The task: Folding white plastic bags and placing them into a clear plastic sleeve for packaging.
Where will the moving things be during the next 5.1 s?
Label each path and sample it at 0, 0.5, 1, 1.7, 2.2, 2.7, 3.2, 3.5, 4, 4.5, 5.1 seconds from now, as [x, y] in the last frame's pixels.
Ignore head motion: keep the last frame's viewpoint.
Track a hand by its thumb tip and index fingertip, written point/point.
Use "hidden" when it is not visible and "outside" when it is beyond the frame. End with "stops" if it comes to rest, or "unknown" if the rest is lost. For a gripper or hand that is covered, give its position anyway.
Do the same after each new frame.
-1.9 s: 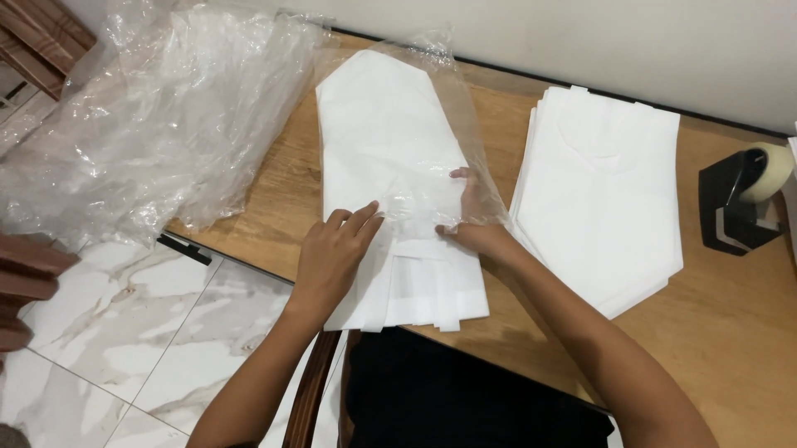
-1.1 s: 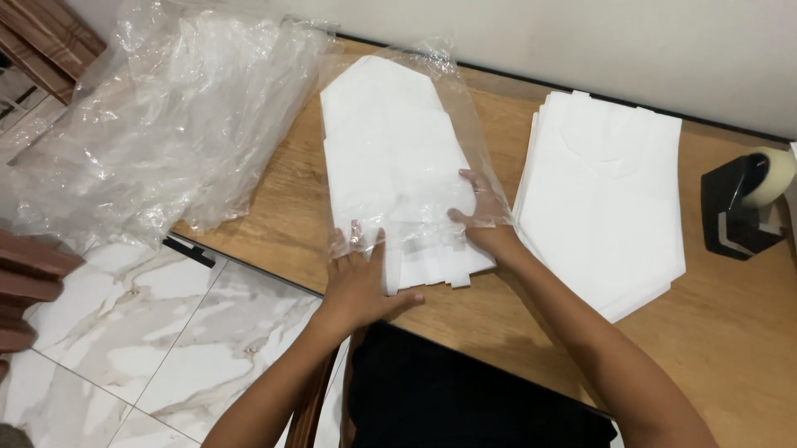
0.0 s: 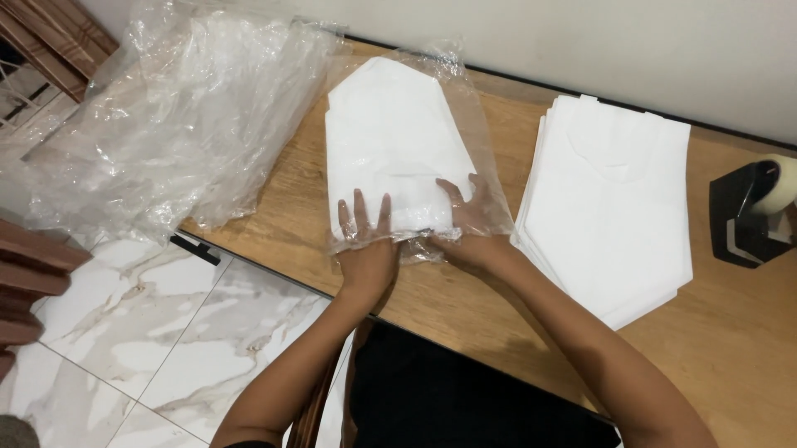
stack of flat white bags: [398, 154] [397, 140] [398, 136] [409, 138] [392, 139] [400, 136] stops
left hand: [395, 238]/[385, 197] [376, 228]/[386, 192] [389, 200]/[350, 178] [387, 216]/[342, 177] [363, 198]/[321, 184] [340, 198]/[330, 190] [346, 204]/[328, 181] [353, 203]/[330, 176] [389, 215]/[351, 186] [397, 213]/[375, 176] [408, 245]/[376, 218]
right hand: [417, 233]/[449, 180] [430, 181]/[451, 172] [430, 191]/[435, 169] [451, 182]/[482, 165] [446, 172]/[465, 163] [452, 183]/[461, 163] [435, 195]/[460, 168] [443, 196]/[462, 175] [432, 216]/[457, 177] [426, 242]/[423, 199] [434, 270]/[438, 266]

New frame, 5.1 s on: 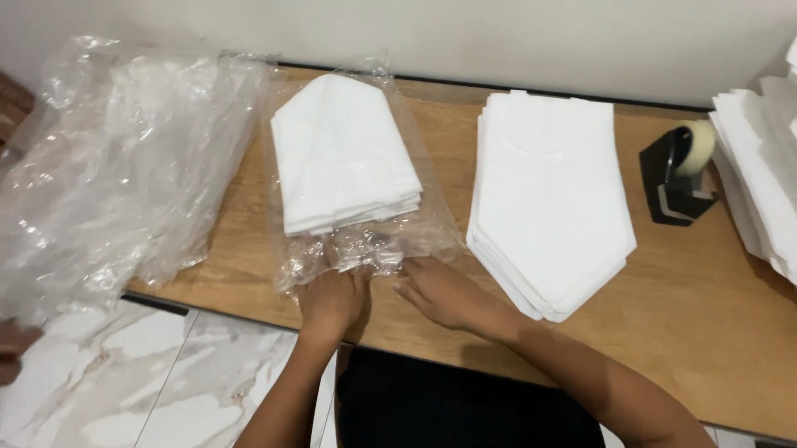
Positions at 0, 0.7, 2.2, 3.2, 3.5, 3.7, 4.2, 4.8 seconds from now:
small bunch of white bags: [552, 199] [550, 206] [491, 243] [479, 249] [485, 284] [488, 282] [455, 296] [483, 275]
left hand: [366, 268]/[331, 246] [525, 180]/[483, 157] [453, 162]/[465, 146] [472, 181]/[442, 182] [543, 240]/[501, 189] [530, 235]/[496, 219] [503, 283]/[484, 240] [488, 265]/[458, 247]
right hand: [393, 290]/[398, 284] [591, 170]/[606, 150] [543, 225]/[547, 184] [518, 232]/[519, 200] [514, 222]/[508, 212] [523, 216]/[518, 207] [539, 244]/[533, 217] [558, 237]/[554, 228]

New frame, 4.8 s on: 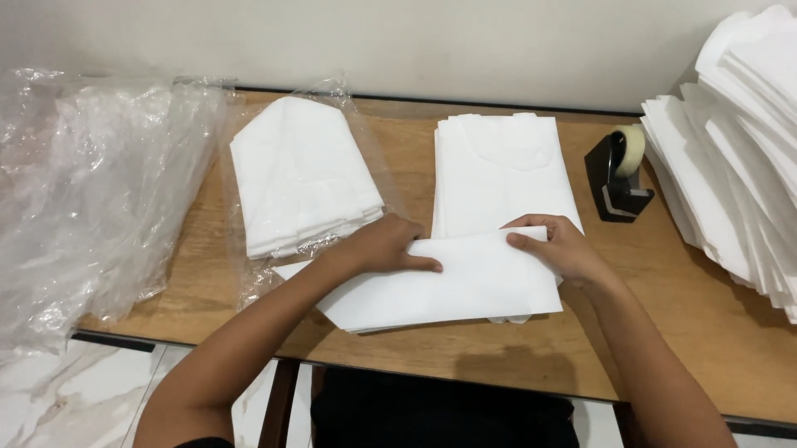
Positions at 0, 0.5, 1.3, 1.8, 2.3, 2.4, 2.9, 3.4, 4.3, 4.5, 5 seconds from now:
small bunch of white bags: [442, 281] [474, 266] [512, 178] [430, 247] [467, 279] [473, 277] [467, 286] [472, 287] [461, 282] [455, 286] [456, 277]
left hand: [442, 271]/[414, 256] [317, 215]/[302, 236] [452, 205]/[447, 190] [400, 231]/[384, 233] [373, 291]/[354, 241] [367, 290]/[361, 245] [371, 286]/[377, 270] [368, 285]/[370, 258] [365, 284]/[365, 259] [363, 285]/[355, 266] [310, 277]/[367, 278]
right hand: [505, 240]/[504, 231] [559, 224]/[554, 221] [596, 170]/[489, 170] [459, 253]/[458, 222] [483, 261]/[468, 240] [455, 274]/[435, 241] [460, 304]/[463, 261] [437, 308]/[443, 260] [511, 273]/[539, 250] [516, 276]/[543, 258] [531, 304]/[521, 301]

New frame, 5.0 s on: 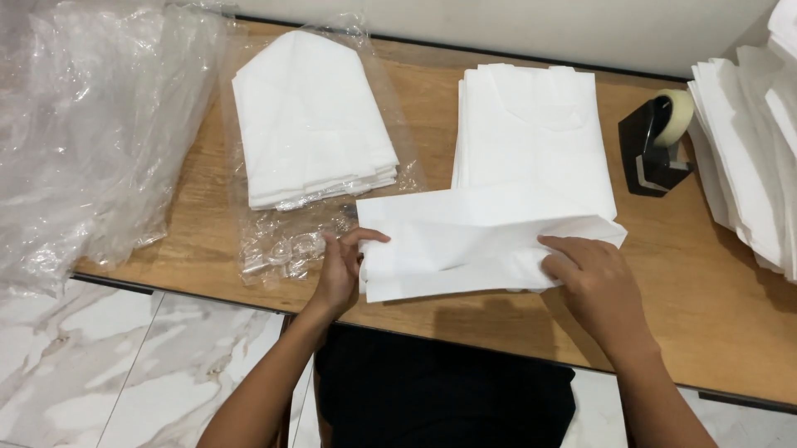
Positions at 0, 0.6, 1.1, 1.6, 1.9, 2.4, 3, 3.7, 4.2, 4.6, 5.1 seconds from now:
small bunch of white bags: [483, 243] [489, 257] [495, 254] [492, 254] [495, 256] [493, 257] [492, 256] [493, 252] [490, 253] [484, 246] [489, 240]
left hand: [326, 233]/[385, 237] [393, 269]/[400, 243] [408, 294]/[402, 222] [410, 293]/[400, 221] [411, 292]/[402, 219] [410, 294]/[402, 221] [410, 293]/[402, 220] [411, 292]/[401, 218] [409, 292]/[397, 217] [405, 274]/[368, 214] [390, 275]/[401, 223]
right hand: [560, 276]/[550, 272] [466, 311]/[454, 254] [396, 297]/[388, 247] [527, 231]/[558, 195] [431, 298]/[433, 238] [519, 240]/[531, 204] [448, 282]/[451, 229] [423, 280]/[441, 218] [524, 229]/[545, 193] [567, 206]/[601, 145] [469, 303]/[465, 257]

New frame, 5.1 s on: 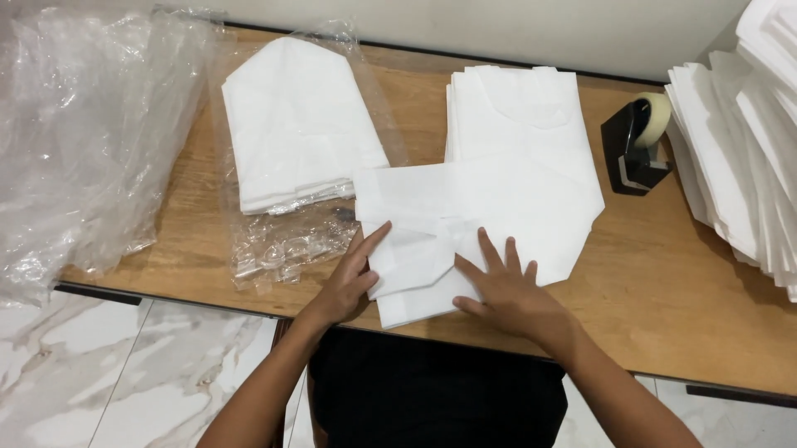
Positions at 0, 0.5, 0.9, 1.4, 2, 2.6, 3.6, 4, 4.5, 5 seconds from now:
small bunch of white bags: [478, 239] [479, 239] [475, 238] [471, 245] [474, 243] [474, 239] [473, 240] [486, 253] [485, 241] [475, 237]
left hand: [382, 275]/[392, 224] [393, 261]/[390, 229] [390, 262]/[386, 229] [379, 258]/[385, 229] [376, 260]/[383, 223] [378, 260]/[388, 220] [375, 249]/[358, 230] [345, 253]/[380, 226] [376, 250]/[353, 240] [367, 235]/[348, 232]
right hand: [460, 301]/[456, 256] [398, 274]/[391, 231] [498, 224]/[511, 190] [389, 264]/[382, 230] [522, 204]/[550, 173] [438, 232]/[446, 186] [470, 236]/[472, 203] [448, 269]/[472, 275] [421, 288]/[393, 261] [424, 303]/[406, 290]

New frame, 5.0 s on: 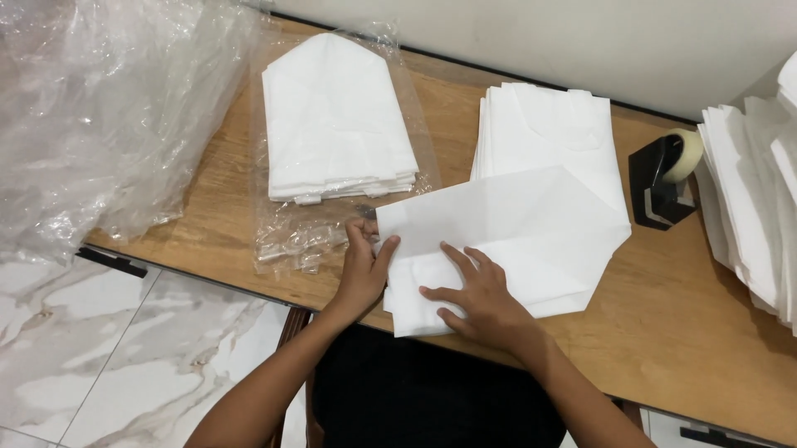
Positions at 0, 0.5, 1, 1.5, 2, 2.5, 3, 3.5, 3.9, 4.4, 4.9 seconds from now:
small bunch of white bags: [501, 251] [513, 252] [514, 252] [509, 252] [509, 255] [511, 254] [511, 278] [511, 281] [510, 281] [511, 283] [516, 274]
left hand: [394, 237]/[375, 231] [406, 262]/[419, 249] [422, 272]/[425, 235] [420, 274]/[420, 237] [420, 273]/[422, 239] [419, 272]/[419, 237] [390, 259]/[417, 256] [420, 278]/[412, 240] [416, 270]/[416, 252] [418, 273]/[416, 262] [412, 267]/[398, 261]
right hand: [442, 311]/[424, 295] [446, 310]/[429, 260] [449, 285]/[457, 236] [505, 253]/[525, 212] [563, 227]/[598, 207] [520, 252]/[530, 213] [472, 265]/[474, 228] [457, 292]/[441, 250] [495, 281]/[493, 244] [502, 315]/[487, 272] [597, 262]/[668, 244]

